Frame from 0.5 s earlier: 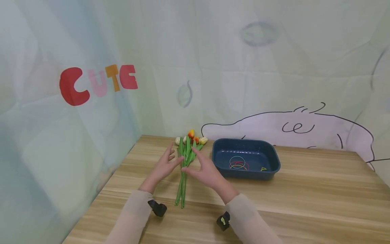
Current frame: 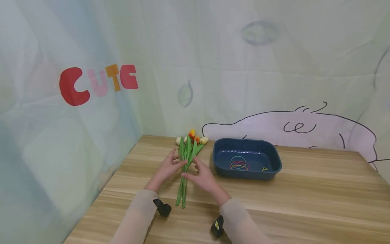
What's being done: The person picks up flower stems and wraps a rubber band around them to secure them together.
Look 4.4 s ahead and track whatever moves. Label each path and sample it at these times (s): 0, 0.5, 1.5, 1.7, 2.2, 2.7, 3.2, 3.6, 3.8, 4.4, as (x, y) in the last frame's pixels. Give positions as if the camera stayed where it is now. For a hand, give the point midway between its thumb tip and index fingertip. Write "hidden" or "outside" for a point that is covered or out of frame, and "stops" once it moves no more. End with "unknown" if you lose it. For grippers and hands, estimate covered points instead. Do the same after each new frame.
bunch of artificial tulips: (186, 161) (186, 161) (186, 161) (186, 161) (187, 162) (187, 159) (191, 148) (197, 145) (200, 146) (206, 153)
left hand: (174, 153) (175, 157) (180, 166) (181, 167) (182, 171) (184, 166) (190, 156) (199, 156) (203, 158) (212, 165)
right hand: (180, 162) (180, 168) (180, 171) (180, 171) (180, 172) (180, 169) (191, 158) (197, 169) (200, 173) (209, 183)

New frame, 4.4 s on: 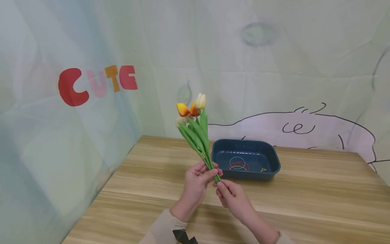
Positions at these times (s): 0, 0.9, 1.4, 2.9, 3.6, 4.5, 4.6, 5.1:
bunch of artificial tulips: (204, 153) (201, 155) (198, 160) (187, 156) stops
left hand: (210, 166) (205, 165) (205, 169) (194, 161) stops
right hand: (207, 183) (214, 189) (214, 195) (225, 156) (226, 166) stops

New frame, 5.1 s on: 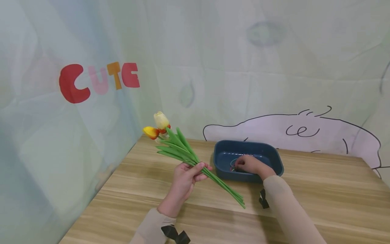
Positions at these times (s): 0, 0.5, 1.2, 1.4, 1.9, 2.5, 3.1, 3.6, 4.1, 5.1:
bunch of artificial tulips: (190, 159) (190, 158) (187, 156) (183, 154) (179, 153) (176, 152) (188, 158) (199, 164) (207, 170) (212, 173)
light green rubber band: (235, 164) (241, 159) (243, 151) (237, 159) (237, 177) (240, 182) (239, 192) (234, 197) (227, 192) (238, 186)
left hand: (196, 163) (196, 163) (192, 159) (188, 157) (185, 154) (182, 152) (195, 162) (206, 169) (212, 175) (219, 184)
right hand: (228, 166) (234, 153) (235, 146) (233, 151) (233, 168) (237, 179) (235, 180) (225, 180) (221, 178) (237, 166)

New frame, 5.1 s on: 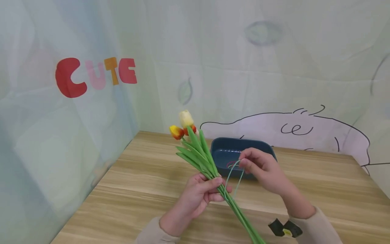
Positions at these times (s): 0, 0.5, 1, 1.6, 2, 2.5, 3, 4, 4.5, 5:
bunch of artificial tulips: (208, 168) (204, 165) (185, 154) (169, 147) (179, 147) (181, 149) (174, 146) (169, 144) (175, 145) (172, 145)
light green rubber band: (233, 180) (246, 182) (225, 178) (200, 187) (214, 174) (206, 171) (200, 167) (202, 174) (210, 176) (207, 174)
left hand: (214, 179) (207, 177) (187, 163) (175, 146) (187, 153) (185, 154) (183, 151) (175, 146) stops
right hand: (233, 162) (266, 167) (246, 179) (198, 221) (223, 185) (214, 179) (208, 198) (204, 205) (228, 182) (201, 202)

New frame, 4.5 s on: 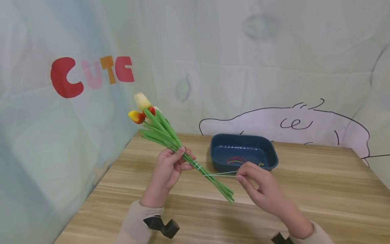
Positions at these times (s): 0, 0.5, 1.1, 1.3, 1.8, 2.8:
bunch of artificial tulips: (174, 143) (171, 144) (174, 143) (176, 143) (181, 146) (193, 150)
light green rubber band: (210, 174) (207, 172) (208, 179) (209, 183) (208, 188) (214, 193)
left hand: (179, 148) (177, 146) (179, 148) (179, 149) (181, 151) (195, 158)
right hand: (228, 179) (201, 200) (224, 198) (224, 201) (219, 204) (218, 206)

